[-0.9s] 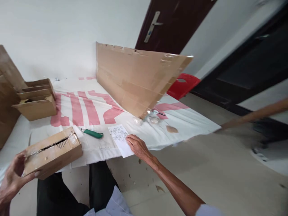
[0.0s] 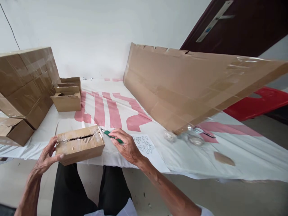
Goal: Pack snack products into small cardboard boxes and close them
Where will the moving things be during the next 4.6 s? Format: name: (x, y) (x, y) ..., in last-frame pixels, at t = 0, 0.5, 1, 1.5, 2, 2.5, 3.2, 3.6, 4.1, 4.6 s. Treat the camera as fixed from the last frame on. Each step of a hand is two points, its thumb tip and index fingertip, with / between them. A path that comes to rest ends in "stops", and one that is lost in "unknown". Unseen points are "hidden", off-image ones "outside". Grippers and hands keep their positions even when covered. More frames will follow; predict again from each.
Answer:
small cardboard box with torn flap edges: (80, 146) (82, 148) (81, 151) (82, 151) (83, 150) (80, 147) (81, 153) (82, 156) (88, 153) (94, 134)
green utility knife: (112, 136) (113, 128) (87, 141) (80, 143) (110, 132) (109, 137) (119, 142) stops
left hand: (64, 152)/(65, 140) (67, 159)/(65, 146) (72, 162)/(68, 148) (74, 163)/(69, 149) (69, 164)/(64, 143) (67, 163)/(62, 135) (55, 172)/(63, 137) (70, 177)/(65, 138) (71, 176)/(68, 139) (77, 147)/(75, 116)
right hand: (113, 136)/(108, 135) (114, 132)/(111, 132) (84, 142)/(83, 145) (79, 144)/(82, 140) (108, 132)/(114, 133) (109, 133)/(106, 131) (102, 162)/(97, 167) (93, 156)/(96, 159) (110, 144)/(111, 131) (113, 132)/(119, 122)

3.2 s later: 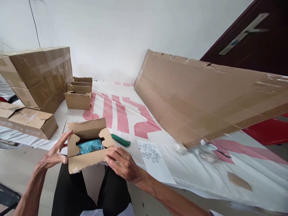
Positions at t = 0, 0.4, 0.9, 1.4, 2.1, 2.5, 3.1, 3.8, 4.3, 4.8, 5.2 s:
small cardboard box with torn flap edges: (90, 147) (91, 151) (96, 149) (103, 132) (93, 114) (98, 139) (97, 142) (103, 140) stops
blue and white snack packet: (90, 146) (90, 146) (90, 146) (90, 146) (90, 146) (90, 146) (93, 141) (100, 120) (96, 103) (96, 103) (95, 95)
left hand: (67, 160)/(74, 131) (79, 168)/(75, 132) (80, 167)/(79, 133) (88, 141)/(88, 112) (81, 125)/(81, 109) (85, 148)/(88, 132) (74, 151)/(84, 146) (87, 125)/(85, 111) (87, 104)/(80, 107) (88, 103)/(79, 105) (86, 95)/(79, 90)
right hand: (109, 159)/(104, 163) (100, 153)/(104, 156) (118, 144)/(120, 132) (123, 133)/(129, 125) (107, 118)/(113, 114) (118, 132)/(121, 126) (104, 140)/(102, 140) (110, 113)/(112, 120) (102, 101)/(103, 103) (104, 103)/(107, 103) (106, 100)/(109, 98)

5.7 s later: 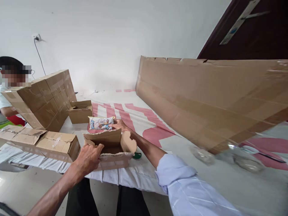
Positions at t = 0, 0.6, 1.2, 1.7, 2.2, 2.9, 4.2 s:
small cardboard box with torn flap edges: (109, 151) (86, 121) (76, 125) (83, 118) (82, 109) (79, 112) (79, 112)
small taped cardboard box: (58, 146) (58, 146) (58, 146) (58, 146) (58, 146) (71, 146) (91, 149)
left hand: (95, 159)/(101, 152) (71, 123)/(76, 125) (72, 130)/(72, 131) (78, 118)/(79, 118) (81, 109)/(80, 104) (66, 151)/(74, 134) (87, 158)/(87, 138)

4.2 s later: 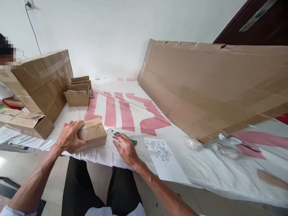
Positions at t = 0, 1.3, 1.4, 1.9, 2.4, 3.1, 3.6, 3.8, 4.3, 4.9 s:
green utility knife: (125, 139) (125, 125) (122, 127) (115, 143) stops
small taped cardboard box: (89, 134) (95, 143) (96, 143) (100, 142) (95, 140) (99, 142) (86, 143) (79, 142) (74, 141) (89, 146)
left hand: (85, 142)/(86, 124) (77, 152)/(72, 142) (79, 155)/(74, 141) (84, 161)/(76, 135) (101, 159)/(84, 131) (86, 159)/(74, 132) (73, 156)/(67, 133) (61, 153)/(61, 132) (55, 152)/(59, 134) (76, 160)/(68, 137)
right hand: (114, 139)/(111, 138) (128, 128)/(126, 126) (124, 129)/(124, 127) (113, 131)/(112, 127) (90, 143)/(85, 144) (113, 133)/(112, 129) (114, 138)/(109, 136) (113, 140)/(108, 135) (103, 145)/(98, 136) (109, 141)/(106, 135)

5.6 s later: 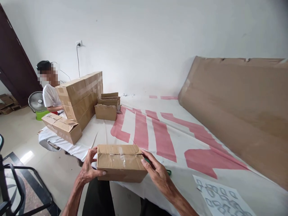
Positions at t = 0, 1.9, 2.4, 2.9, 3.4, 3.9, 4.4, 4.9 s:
green utility knife: (161, 168) (161, 168) (155, 160) (150, 153) (125, 150) (112, 150) (129, 148) (156, 152)
left hand: (106, 173)/(99, 153) (104, 174)/(106, 155) (105, 175)/(106, 155) (106, 174)/(106, 155) (108, 168)/(107, 152) (108, 167)/(108, 151) stops

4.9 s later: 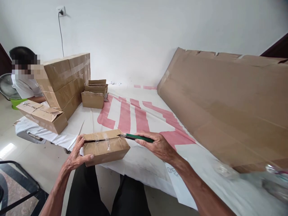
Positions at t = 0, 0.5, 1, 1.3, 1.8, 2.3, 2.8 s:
green utility knife: (139, 138) (130, 136) (137, 152) stops
left hand: (93, 154)/(93, 139) (93, 155)/(89, 133) stops
right hand: (133, 138)/(131, 138) (130, 134)/(128, 134) (131, 139)/(128, 137) (108, 140)/(104, 140) (107, 139)/(106, 144) (111, 148)/(110, 154) (114, 157)/(112, 162)

